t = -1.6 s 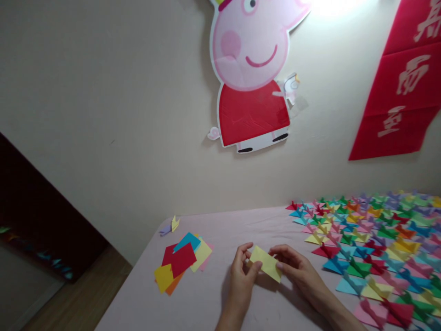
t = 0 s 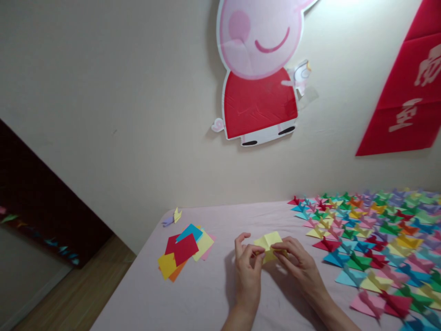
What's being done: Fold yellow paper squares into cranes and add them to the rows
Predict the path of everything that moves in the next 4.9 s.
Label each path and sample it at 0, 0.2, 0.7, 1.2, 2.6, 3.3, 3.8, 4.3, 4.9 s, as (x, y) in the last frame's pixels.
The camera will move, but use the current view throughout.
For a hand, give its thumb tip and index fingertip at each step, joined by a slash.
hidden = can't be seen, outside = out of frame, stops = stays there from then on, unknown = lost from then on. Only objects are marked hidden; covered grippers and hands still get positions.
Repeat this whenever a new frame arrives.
pale yellow folded origami paper: (268, 245) (269, 246) (269, 248) (268, 270) (265, 261) (262, 257) stops
left hand: (260, 253)/(265, 255) (262, 251)/(266, 255) (261, 250)/(259, 249) (263, 253)/(253, 238) (265, 251)/(264, 245) (266, 252)/(264, 248) (264, 249)/(264, 253) stops
right hand: (275, 251)/(272, 251) (274, 251)/(272, 254) (278, 247)/(272, 245) (272, 261)/(266, 249) (273, 251)/(272, 255) stops

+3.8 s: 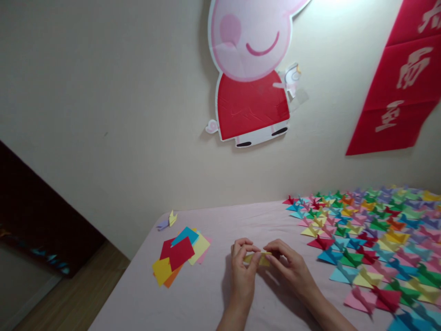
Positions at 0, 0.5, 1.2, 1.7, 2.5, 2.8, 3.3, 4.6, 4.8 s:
pale yellow folded origami paper: (258, 258) (258, 259) (258, 258) (260, 260) (268, 249) (269, 249) (265, 249) (263, 256) (263, 255)

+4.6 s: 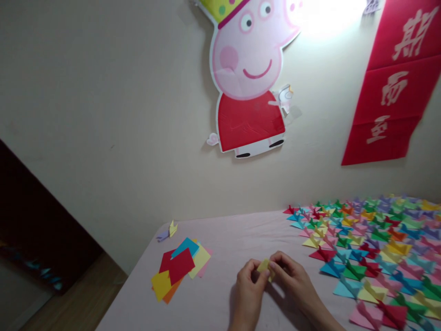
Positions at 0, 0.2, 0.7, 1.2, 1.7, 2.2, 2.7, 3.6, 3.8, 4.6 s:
pale yellow folded origami paper: (265, 268) (265, 267) (270, 269) (265, 284) stops
right hand: (270, 261)/(271, 269) (269, 261)/(270, 269) (273, 257)/(273, 267) (269, 271)/(268, 275) (268, 272)/(268, 270) (274, 269)/(267, 267) (283, 294)/(267, 270) (274, 285)/(273, 294) (272, 280)/(274, 291) (272, 279)/(273, 286)

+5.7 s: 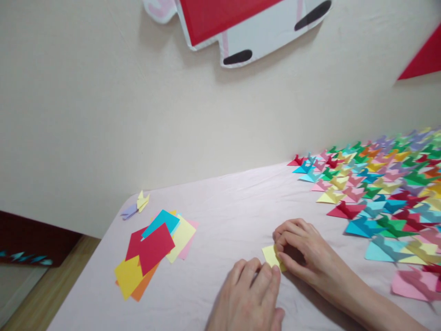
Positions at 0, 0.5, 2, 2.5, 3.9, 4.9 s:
pale yellow folded origami paper: (273, 257) (273, 257) (274, 257) (276, 268) (284, 268) (283, 264)
left hand: (288, 305)/(280, 271) (284, 299)/(278, 267) (274, 304)/(278, 280) (271, 297)/(277, 273) (275, 274)/(285, 285) (267, 268)/(277, 269)
right hand: (280, 250)/(279, 258) (284, 255)/(280, 255) (294, 261)/(277, 247) (324, 260)/(307, 251) (305, 269)/(293, 276) (292, 259)/(293, 272)

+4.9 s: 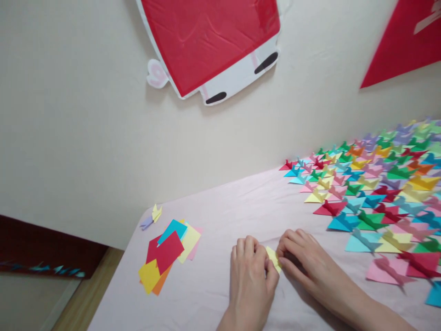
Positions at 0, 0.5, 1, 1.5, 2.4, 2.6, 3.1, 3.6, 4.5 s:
left hand: (261, 263)/(269, 264) (260, 263)/(270, 263) (261, 263)/(269, 260) (261, 262)/(269, 263) (261, 263)/(268, 260) (262, 263)/(269, 259) (261, 265)/(268, 261) (262, 272)/(267, 263) (259, 277)/(265, 269)

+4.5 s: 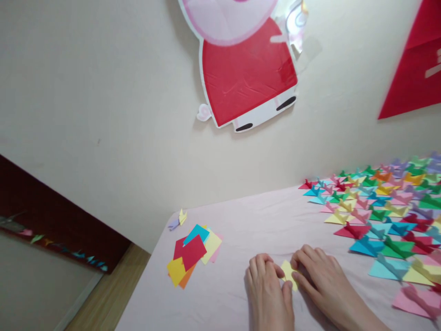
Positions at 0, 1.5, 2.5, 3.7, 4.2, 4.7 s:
pale yellow folded origami paper: (288, 274) (286, 273) (287, 278) (287, 279) (290, 262) (297, 274)
left hand: (277, 288)/(283, 280) (276, 286)/(284, 276) (277, 289)/(282, 271) (276, 286)/(283, 278) (283, 267)/(283, 261) (288, 295)/(297, 283)
right hand: (294, 270)/(294, 273) (302, 273)/(294, 272) (305, 272)/(293, 267) (296, 268)/(298, 270) (300, 265)/(299, 272) (308, 278)/(305, 286)

